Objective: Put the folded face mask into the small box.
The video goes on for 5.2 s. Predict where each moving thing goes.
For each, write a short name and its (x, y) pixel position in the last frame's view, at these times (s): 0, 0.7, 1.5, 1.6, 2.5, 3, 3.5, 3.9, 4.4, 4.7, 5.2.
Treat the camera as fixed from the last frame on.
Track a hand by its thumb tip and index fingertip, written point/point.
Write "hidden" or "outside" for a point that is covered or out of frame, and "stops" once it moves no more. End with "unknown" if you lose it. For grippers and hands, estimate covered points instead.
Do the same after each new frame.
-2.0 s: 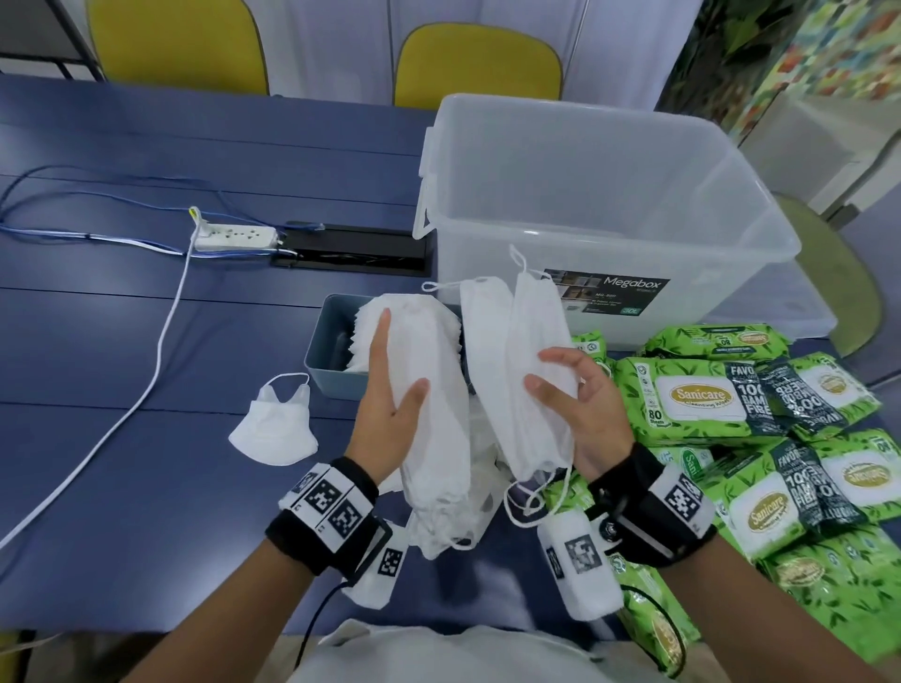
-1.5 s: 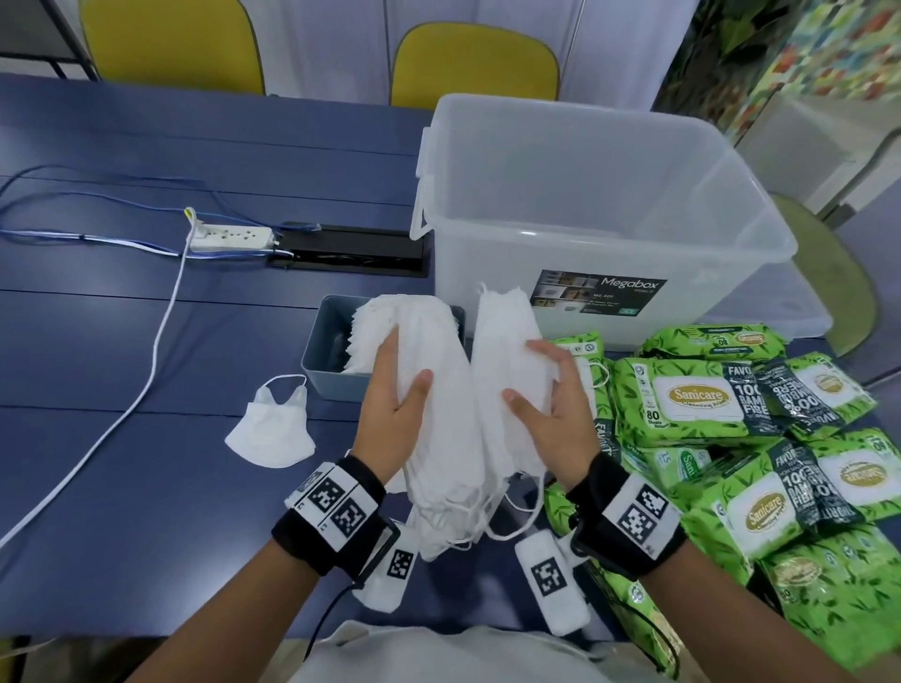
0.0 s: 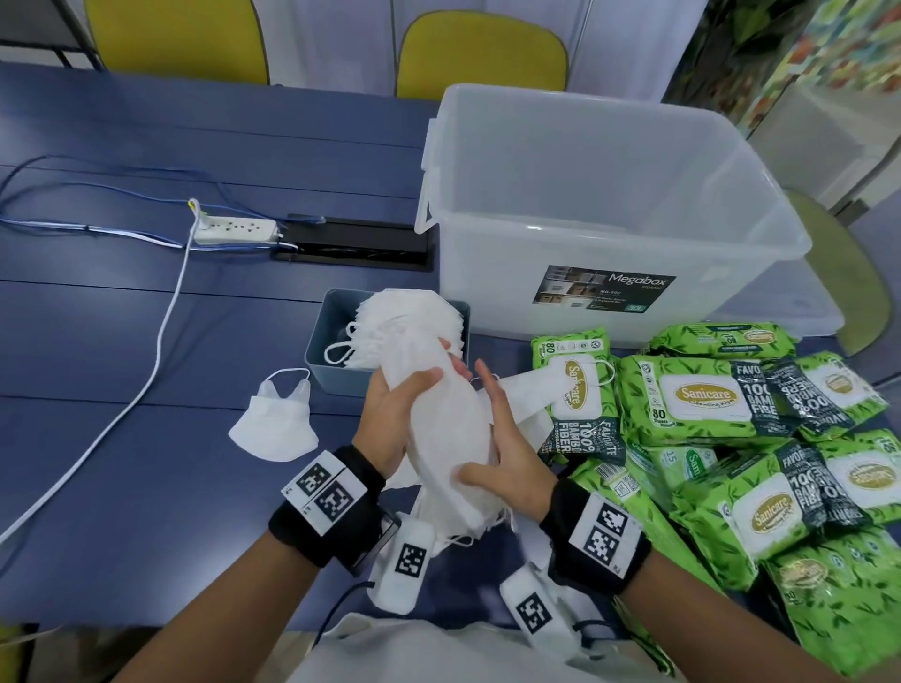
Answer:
stack of long white face masks: (445, 427) (315, 406) (323, 422) (351, 416) (352, 410) (415, 429) (386, 447) (375, 412) (311, 383) (257, 380) (296, 393)
small bunch of long white face masks: (535, 391) (481, 425) (491, 394) (501, 383) (518, 404) (510, 401) (510, 401) (510, 401) (482, 435) (508, 356) (454, 482)
left hand: (440, 371)/(449, 349) (324, 385)/(296, 366) (333, 393)/(293, 338) (367, 394)/(370, 378) (353, 379)/(346, 373) (420, 395)/(378, 346) (381, 392)/(386, 357) (403, 398)/(355, 365) (335, 375)/(284, 347) (282, 374)/(224, 351) (316, 384)/(265, 354)
right hand: (450, 471)/(468, 372) (473, 521)/(459, 476) (498, 385)/(495, 373) (510, 374)/(503, 365) (527, 407)/(566, 371) (417, 403)/(420, 391) (376, 449)/(396, 405) (377, 437)/(392, 401) (499, 446)/(488, 400) (508, 379)/(518, 351) (461, 472)/(471, 464)

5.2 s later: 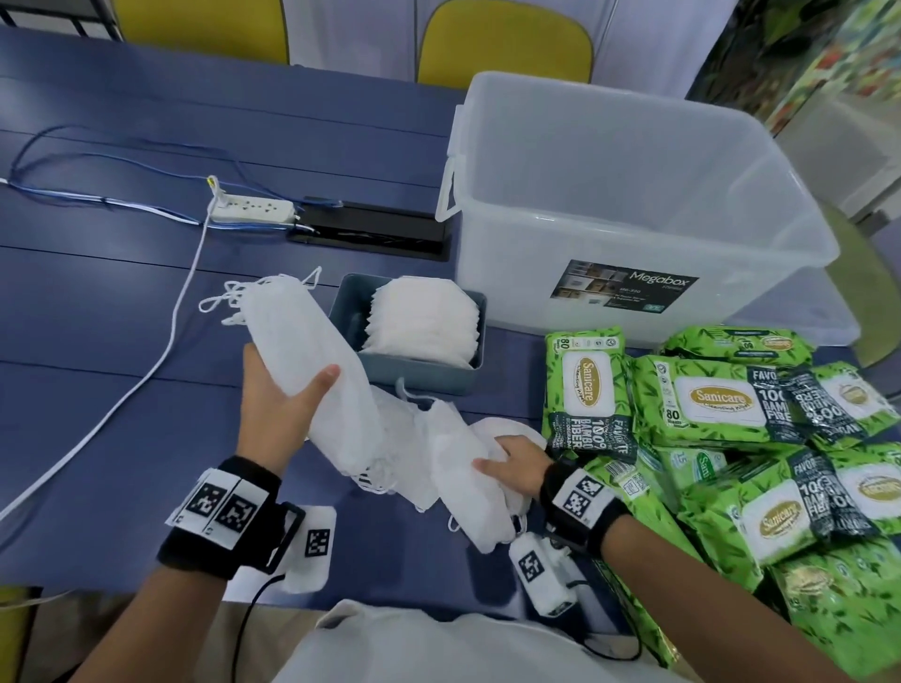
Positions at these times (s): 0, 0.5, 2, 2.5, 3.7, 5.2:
stack of long white face masks: (314, 375) (317, 407) (426, 429) (269, 414) (329, 422) (470, 416)
left hand: (334, 366)/(284, 333) (327, 386)/(244, 325) (434, 393)/(433, 385) (259, 382)/(199, 329) (331, 391)/(294, 325) (477, 387)/(455, 312)
right hand: (471, 462)/(479, 455) (455, 476)/(484, 445) (445, 420)/(458, 410) (407, 479)/(398, 431) (430, 456)/(408, 418) (485, 409)/(483, 345)

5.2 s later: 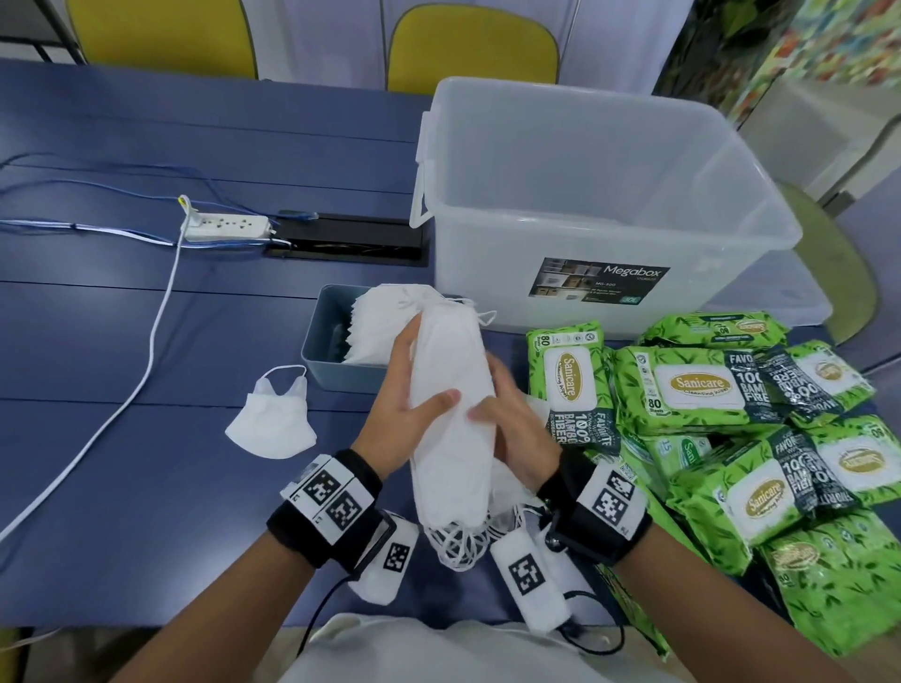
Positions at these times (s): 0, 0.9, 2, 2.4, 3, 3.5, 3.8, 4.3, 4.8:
stack of long white face masks: (452, 420) (470, 310) (382, 335) (354, 344) (359, 356) (371, 358) (373, 366) stops
left hand: (457, 390)/(430, 317) (388, 383)/(393, 371) (354, 401)/(385, 388) (350, 388)/(369, 383) (321, 361)/(347, 337) (328, 348)/(354, 340) (349, 366)/(367, 349) (340, 389)/(341, 355) (334, 395)/(349, 380)
right hand: (466, 411)/(462, 348) (472, 332)/(481, 285) (397, 367)/(393, 329) (391, 378)/(378, 341) (382, 377)/(378, 349) (391, 386)/(387, 352) (391, 400)/(389, 360) (419, 398)/(392, 374) (403, 368)/(406, 379)

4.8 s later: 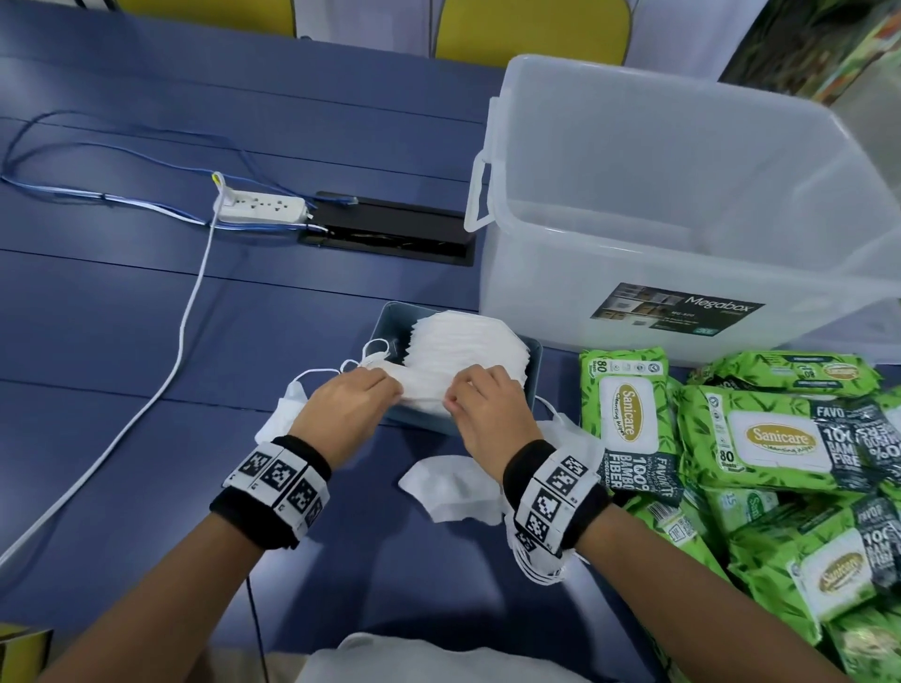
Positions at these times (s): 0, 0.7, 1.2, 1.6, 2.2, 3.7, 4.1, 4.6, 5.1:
stack of long white face masks: (424, 387) (441, 394) (437, 396) (442, 407) stops
white folded face mask: (453, 487) (453, 487) (453, 487) (453, 487) (456, 494) (491, 513) (488, 511) (501, 494) (502, 516)
bunch of white folded face masks: (570, 448) (570, 448) (570, 448) (570, 448) (543, 505) (565, 610) stops
left hand: (372, 412)/(391, 401) (427, 427)/(423, 369) (394, 431)/(398, 383) (418, 477)/(445, 452) (428, 478)/(428, 462) (468, 427)/(508, 490) (480, 418)/(516, 465) (455, 490)/(502, 423) (468, 480)/(505, 422)
right hand: (453, 396)/(452, 406) (470, 422)/(452, 397) (462, 401)/(456, 394) (545, 423)/(532, 405) (574, 471)/(562, 456) (516, 467)/(502, 460) (507, 466)/(493, 458) (527, 443)/(518, 435) (493, 490)/(491, 484)

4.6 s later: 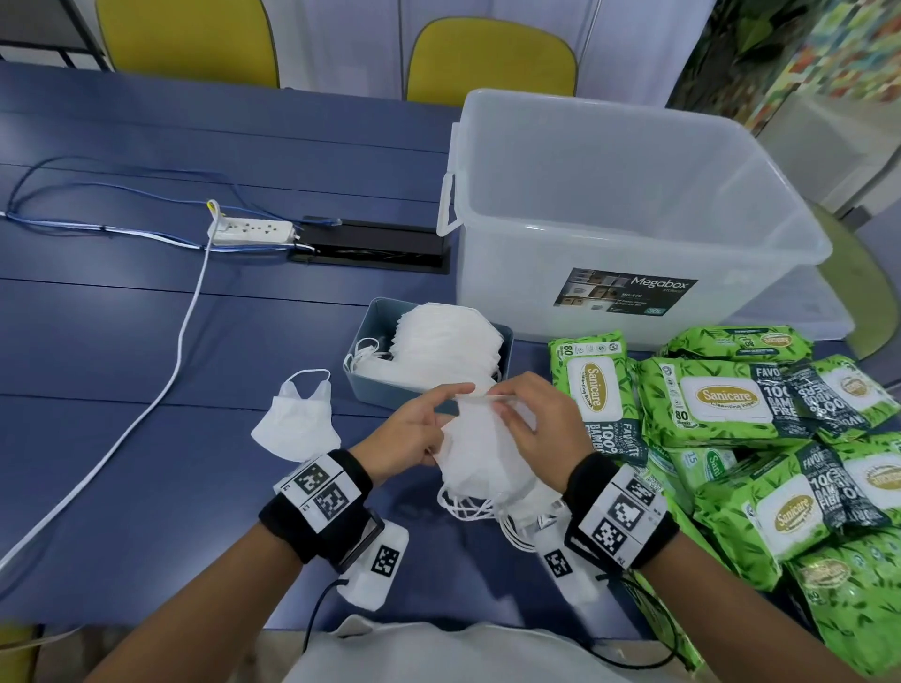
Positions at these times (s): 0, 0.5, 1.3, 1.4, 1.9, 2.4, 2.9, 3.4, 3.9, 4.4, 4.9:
white folded face mask: (479, 452) (482, 473) (476, 461) (474, 459) (436, 428) (423, 427) (436, 435) (442, 424) (464, 452) stops
bunch of white folded face masks: (529, 510) (529, 510) (529, 510) (529, 510) (519, 474) (515, 474) (518, 475) (520, 509) stops
left hand: (437, 447)/(477, 392) (449, 443)/(479, 392) (469, 425)/(490, 423) (473, 429)/(488, 425) (416, 408)/(428, 378) (400, 407)/(420, 398) (437, 418)/(448, 408) (423, 383)/(455, 391) (455, 391)/(473, 406) (459, 416)/(478, 399) (465, 428)/(472, 413)
right hand: (498, 402)/(490, 398) (471, 447)/(469, 443) (462, 444)/(478, 437) (469, 442)/(477, 440) (527, 494)/(540, 447) (545, 515)/(525, 472) (512, 436)/(505, 417) (505, 449)/(498, 439) (479, 418)/(489, 424) (477, 424)/(466, 398) (489, 418)/(483, 401)

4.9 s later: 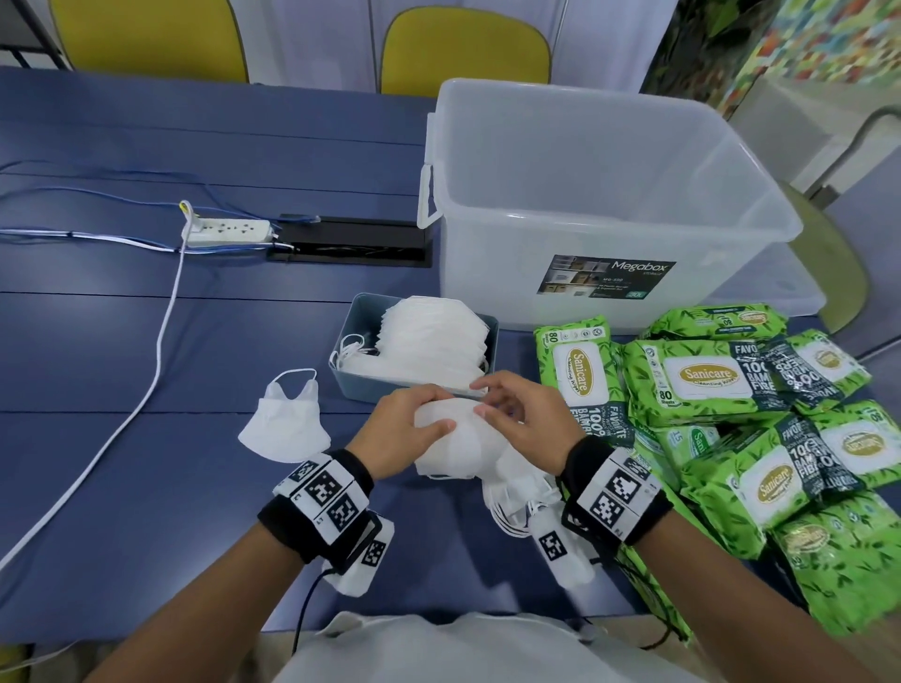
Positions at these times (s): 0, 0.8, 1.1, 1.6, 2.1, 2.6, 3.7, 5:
white folded face mask: (458, 438) (401, 425) (413, 430) (452, 479) (465, 471) (465, 453) (458, 437) (369, 463)
bunch of white folded face masks: (515, 490) (491, 479) (492, 471) (493, 493) (490, 481) (484, 459) (481, 438) hidden
left hand: (455, 419)/(460, 404) (372, 421)/(377, 383) (391, 416)/(414, 418) (463, 426)/(452, 458) (456, 426)/(450, 448) (446, 417)/(447, 434) (444, 395)/(455, 413) (361, 441)/(358, 417)
right hand: (478, 408)/(471, 391) (498, 456)/(494, 433) (495, 457)/(509, 428) (467, 456)/(475, 439) (469, 456)/(472, 439) (485, 450)/(489, 425) (486, 397)/(498, 387) (379, 411)/(370, 411)

